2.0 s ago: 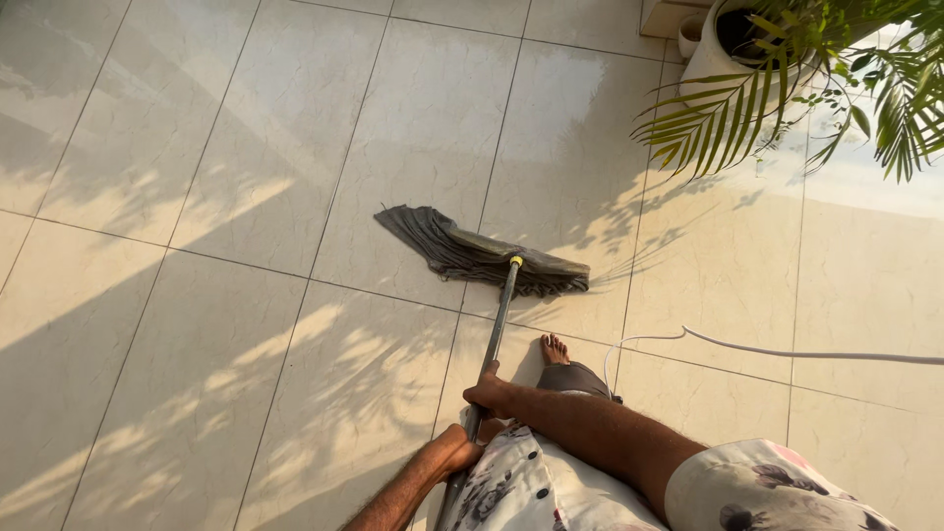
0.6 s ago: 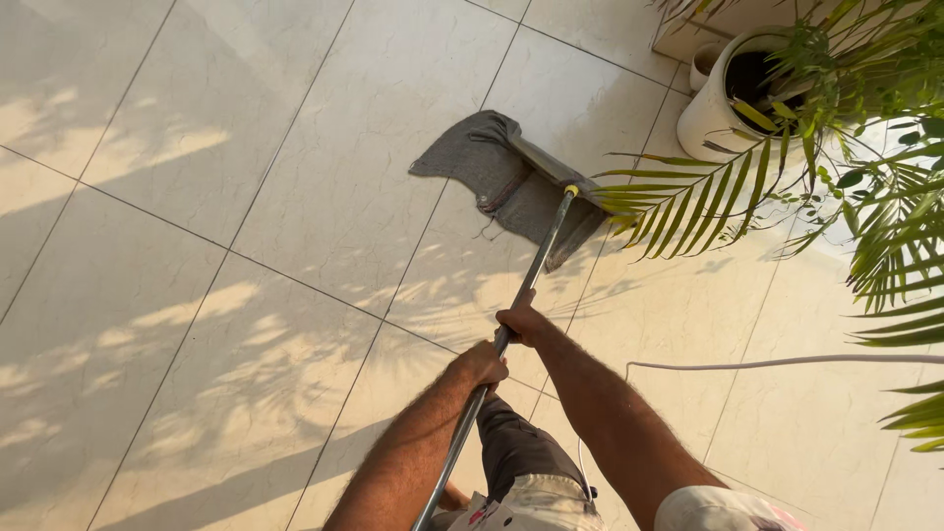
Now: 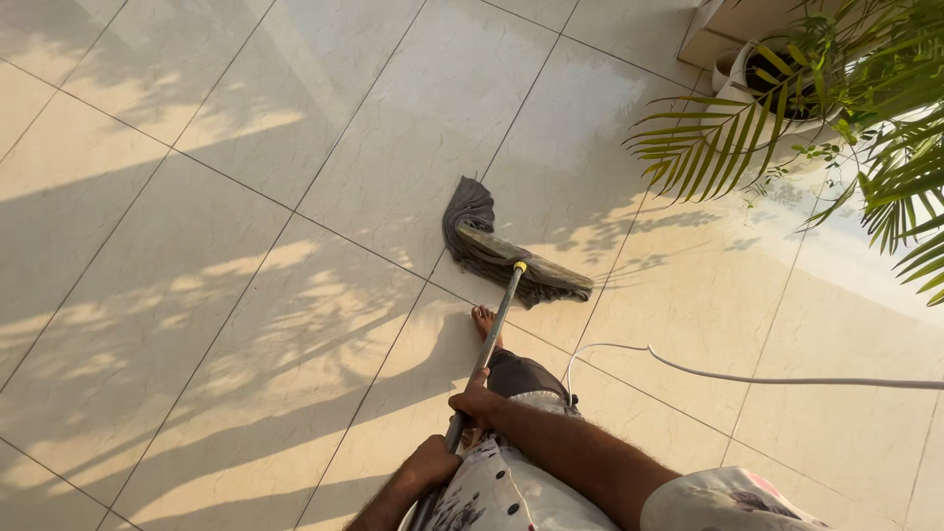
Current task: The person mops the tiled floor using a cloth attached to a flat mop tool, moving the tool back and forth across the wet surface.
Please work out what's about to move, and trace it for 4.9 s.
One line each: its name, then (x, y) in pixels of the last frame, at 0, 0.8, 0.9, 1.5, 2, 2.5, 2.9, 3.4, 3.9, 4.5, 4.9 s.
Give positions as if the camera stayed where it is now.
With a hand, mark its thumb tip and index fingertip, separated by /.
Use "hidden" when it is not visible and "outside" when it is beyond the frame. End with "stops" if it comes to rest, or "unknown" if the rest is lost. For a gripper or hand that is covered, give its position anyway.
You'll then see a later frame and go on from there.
flat mop with metal handle and yellow collar: (518, 271) (570, 124) (570, 124) (526, 252) (512, 238) (542, 139) (545, 130) (505, 249) (488, 218) (535, 110) (498, 170)
grey floor cloth: (487, 257) (542, 163) (543, 164) (571, 266) (532, 267) (544, 189) (547, 172) (547, 266) (503, 254) (531, 170) (525, 207)
left hand: (462, 459)/(448, 462) (534, 274)/(527, 285) (533, 275)/(528, 285) (462, 436)/(455, 445) (457, 428)/(446, 435) (499, 308)/(490, 314) (490, 299)/(482, 304) (432, 439)/(421, 443) (426, 404)/(419, 411) (484, 289)/(475, 290) (433, 356)/(427, 360)
right hand: (450, 402)/(492, 372) (521, 235)/(536, 230) (523, 236)/(557, 216) (453, 380)/(492, 353) (448, 370)/(485, 338) (489, 263)/(523, 241) (484, 246)/(520, 228) (426, 372)/(466, 347) (416, 342)/(453, 312) (478, 234)/(510, 213) (428, 299)/(465, 273)

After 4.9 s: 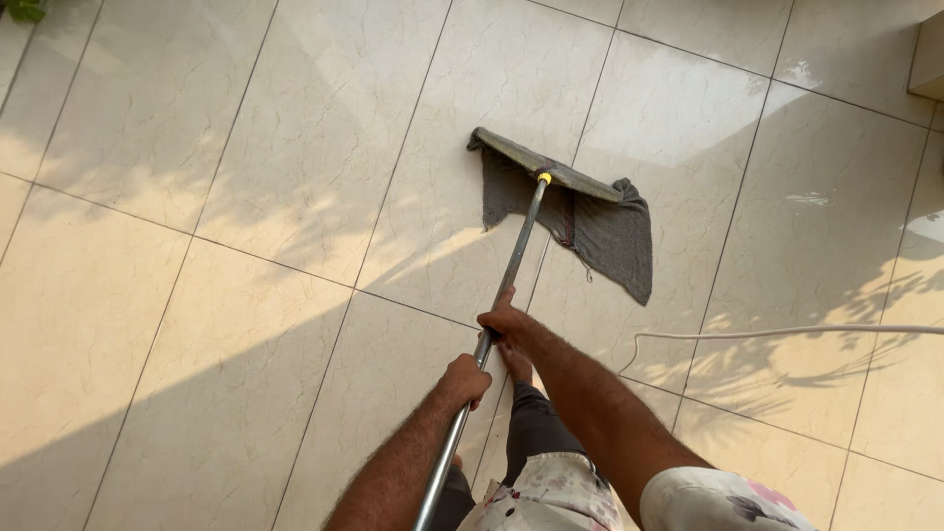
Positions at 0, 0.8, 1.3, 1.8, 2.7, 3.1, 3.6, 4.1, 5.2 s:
flat mop with metal handle and yellow collar: (543, 183) (496, 223) (530, 136) (534, 159) (406, 193) (436, 105) (478, 88) (415, 181) (379, 64)
grey floor cloth: (575, 218) (522, 256) (533, 187) (506, 184) (420, 215) (441, 153) (452, 126) (384, 145) (365, 113)
left hand: (483, 379)/(478, 383) (433, 416)/(423, 420) (494, 323)/(485, 325) (472, 344)/(468, 349) (332, 380)/(324, 386) (387, 274)/(383, 281) (420, 252)/(418, 257) (326, 354)/(323, 358) (338, 224)/(334, 234)
right hand: (480, 319)/(519, 291) (430, 359)/(467, 330) (486, 270)/(519, 239) (473, 290)/(513, 266) (340, 327)/(387, 301) (393, 237)/(428, 213) (433, 208)/(470, 185) (353, 301)/(399, 279) (349, 191)/(385, 167)

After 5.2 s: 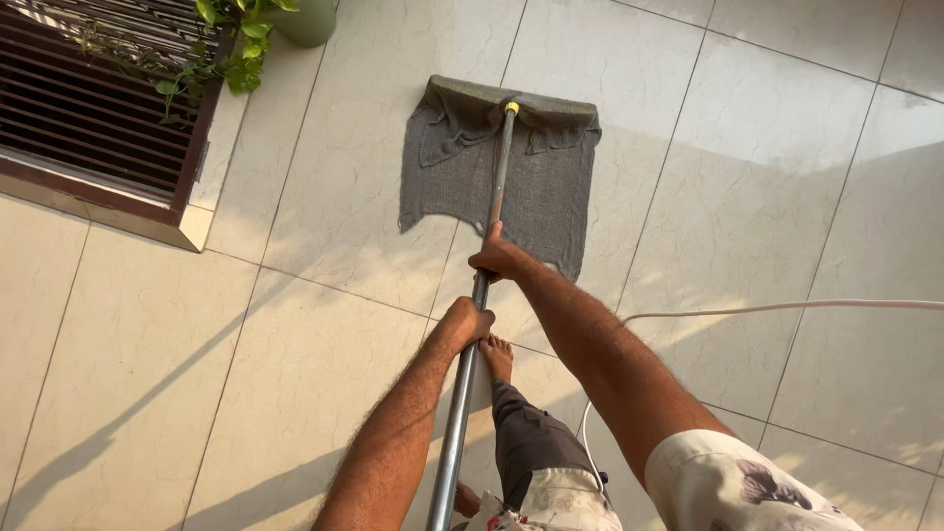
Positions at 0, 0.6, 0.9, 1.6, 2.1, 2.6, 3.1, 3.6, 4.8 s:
flat mop with metal handle and yellow collar: (510, 114) (529, 149) (480, 240) (373, 213) (369, 63) (354, 118) (321, 273) (344, 227) (351, 248)
grey floor cloth: (494, 174) (502, 182) (441, 209) (379, 252) (377, 124) (366, 151) (354, 278) (347, 264) (363, 252)
left hand: (487, 319)/(484, 331) (462, 380)/(461, 386) (412, 472)/(408, 481) (316, 441)/(311, 448) (343, 265)/(342, 272) (301, 339)/(298, 348) (243, 520)/outside (257, 463)/(254, 469) (277, 482)/(272, 493)
right hand: (475, 263)/(507, 225) (461, 308)/(500, 280) (415, 393)/(454, 361) (321, 378)/(364, 340) (351, 213)/(391, 187) (319, 279)/(363, 249) (260, 439)/(310, 396) (273, 387)/(326, 349) (294, 406)/(337, 367)

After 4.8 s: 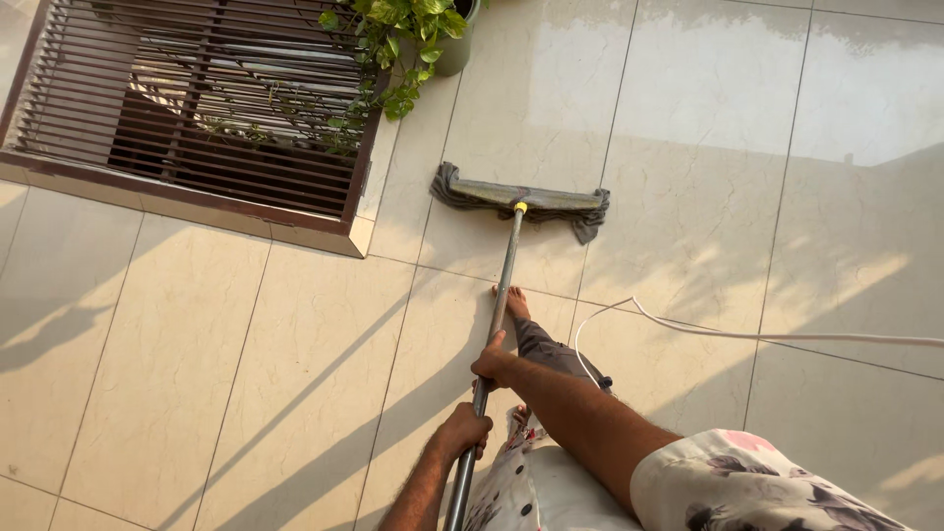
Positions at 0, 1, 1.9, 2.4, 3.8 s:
flat mop with metal handle and yellow collar: (519, 212) (650, 107) (677, 219) (702, 262) (810, 256)
grey floor cloth: (531, 215) (614, 164) (601, 180) (657, 263) (726, 226)
left hand: (485, 424)/(482, 433) (616, 317)/(612, 323) (668, 447)/(664, 454) (700, 504)/(696, 509) (835, 513)/(834, 519)
right hand: (473, 365)/(503, 331) (584, 262)/(613, 236) (632, 385)/(660, 349) (650, 427)/(675, 385) (762, 428)/(789, 385)

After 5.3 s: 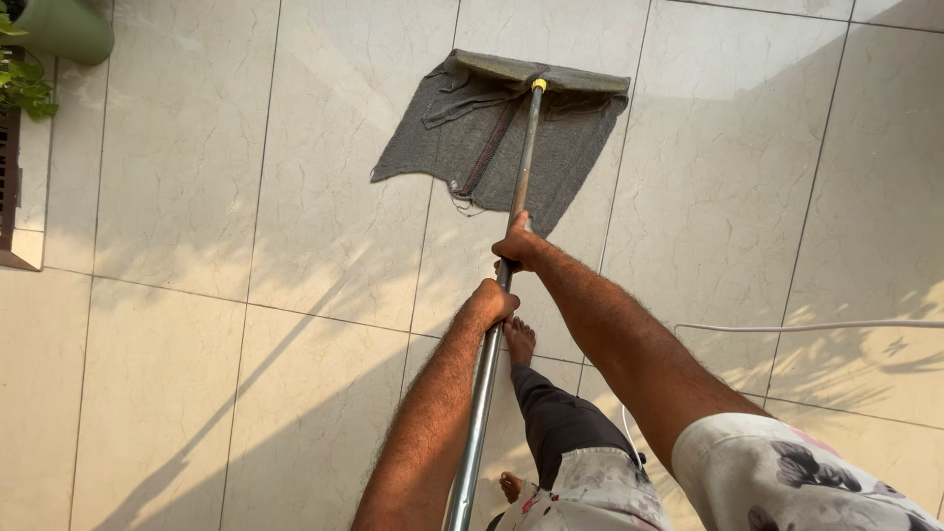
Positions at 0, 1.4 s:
flat mop with metal handle and yellow collar: (537, 90) (510, 203)
grey floor cloth: (501, 136) (471, 246)
left hand: (509, 308)/(505, 313) (490, 435)/(486, 439)
right hand: (497, 246)/(531, 210) (470, 361)/(506, 320)

